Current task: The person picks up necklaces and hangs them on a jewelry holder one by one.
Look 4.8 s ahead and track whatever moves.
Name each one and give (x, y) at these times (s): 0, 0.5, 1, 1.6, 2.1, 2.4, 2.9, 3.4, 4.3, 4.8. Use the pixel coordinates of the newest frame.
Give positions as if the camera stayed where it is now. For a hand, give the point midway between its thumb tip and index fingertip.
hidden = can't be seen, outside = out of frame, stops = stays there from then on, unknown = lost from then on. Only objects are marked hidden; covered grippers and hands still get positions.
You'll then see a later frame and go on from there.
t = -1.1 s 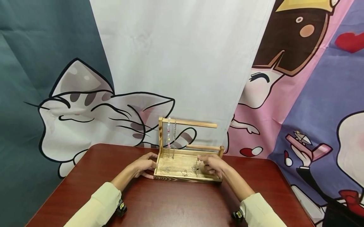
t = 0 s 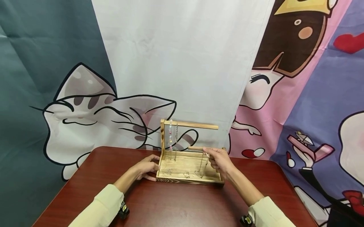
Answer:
silver necklace with small charms: (202, 162) (207, 156) (211, 143) (215, 131) (220, 123) (220, 119) (220, 130) (211, 132) (192, 135) (186, 137)
right hand: (204, 153) (206, 145) (212, 130) (217, 115) (221, 108) (221, 108) (222, 114) (213, 117) (194, 122) (186, 125)

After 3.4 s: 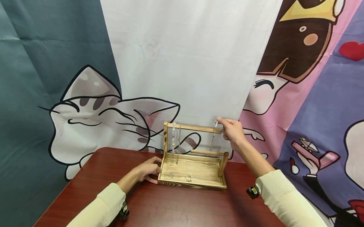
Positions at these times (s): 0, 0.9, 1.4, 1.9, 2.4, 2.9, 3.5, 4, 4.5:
silver necklace with small charms: (214, 136) (195, 138) (188, 139) stops
right hand: (216, 120) (197, 125) (189, 128) (188, 133) (188, 141) (185, 151) (186, 160) (188, 172) (190, 181)

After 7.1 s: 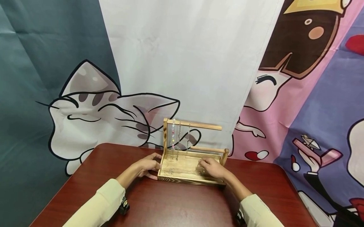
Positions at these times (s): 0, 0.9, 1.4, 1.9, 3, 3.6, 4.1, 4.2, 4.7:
thin chain with pink pendant: (199, 169) (197, 171) hidden hidden (197, 170) (201, 168) (203, 164) (205, 163) (209, 151)
right hand: (200, 165) (194, 168) (192, 171) (193, 166) (193, 166) (201, 160) (207, 153) (208, 152) (213, 141)

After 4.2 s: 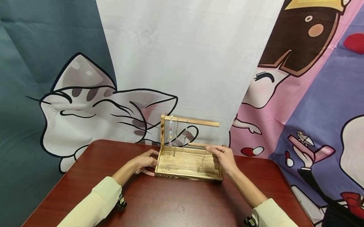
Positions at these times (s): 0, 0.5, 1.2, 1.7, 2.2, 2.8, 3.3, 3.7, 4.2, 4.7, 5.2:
thin chain with pink pendant: (203, 160) (207, 148) (214, 134) (220, 124) (218, 129) (213, 131) (202, 132) (195, 131) stops
right hand: (205, 149) (211, 138) (220, 121) (225, 110) (221, 116) (214, 118) (202, 120) (195, 122) (191, 130) (178, 149) (166, 166)

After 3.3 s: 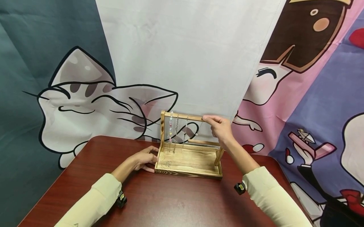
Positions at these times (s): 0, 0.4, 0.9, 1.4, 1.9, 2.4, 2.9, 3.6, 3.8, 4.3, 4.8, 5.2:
thin chain with pink pendant: (202, 129) (196, 128) stops
fine silver chain necklace: (168, 164) (168, 164) (168, 164) (168, 164) (167, 164) (173, 165) (187, 166) (190, 166) (188, 165) (192, 167) (195, 163) (194, 163)
right hand: (202, 117) (195, 119) (191, 127) (178, 146) (166, 162) (169, 164) (189, 160) (194, 166) (192, 167) (194, 167) (195, 159) (192, 158)

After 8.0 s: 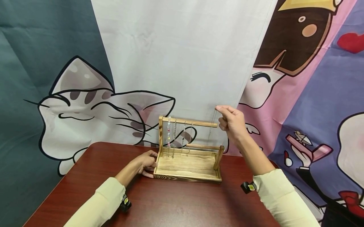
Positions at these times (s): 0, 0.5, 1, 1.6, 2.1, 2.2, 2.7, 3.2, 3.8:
fine silver chain necklace: (212, 124) (221, 112) (220, 124) (212, 134) (202, 135) stops
left hand: (157, 162) (156, 162) (156, 162) (157, 162) (157, 162) (157, 162) (156, 162) (143, 154) (132, 160)
right hand: (217, 108) (227, 95) (224, 107) (214, 116) (203, 122) (202, 124) (206, 130) (221, 148) (233, 166)

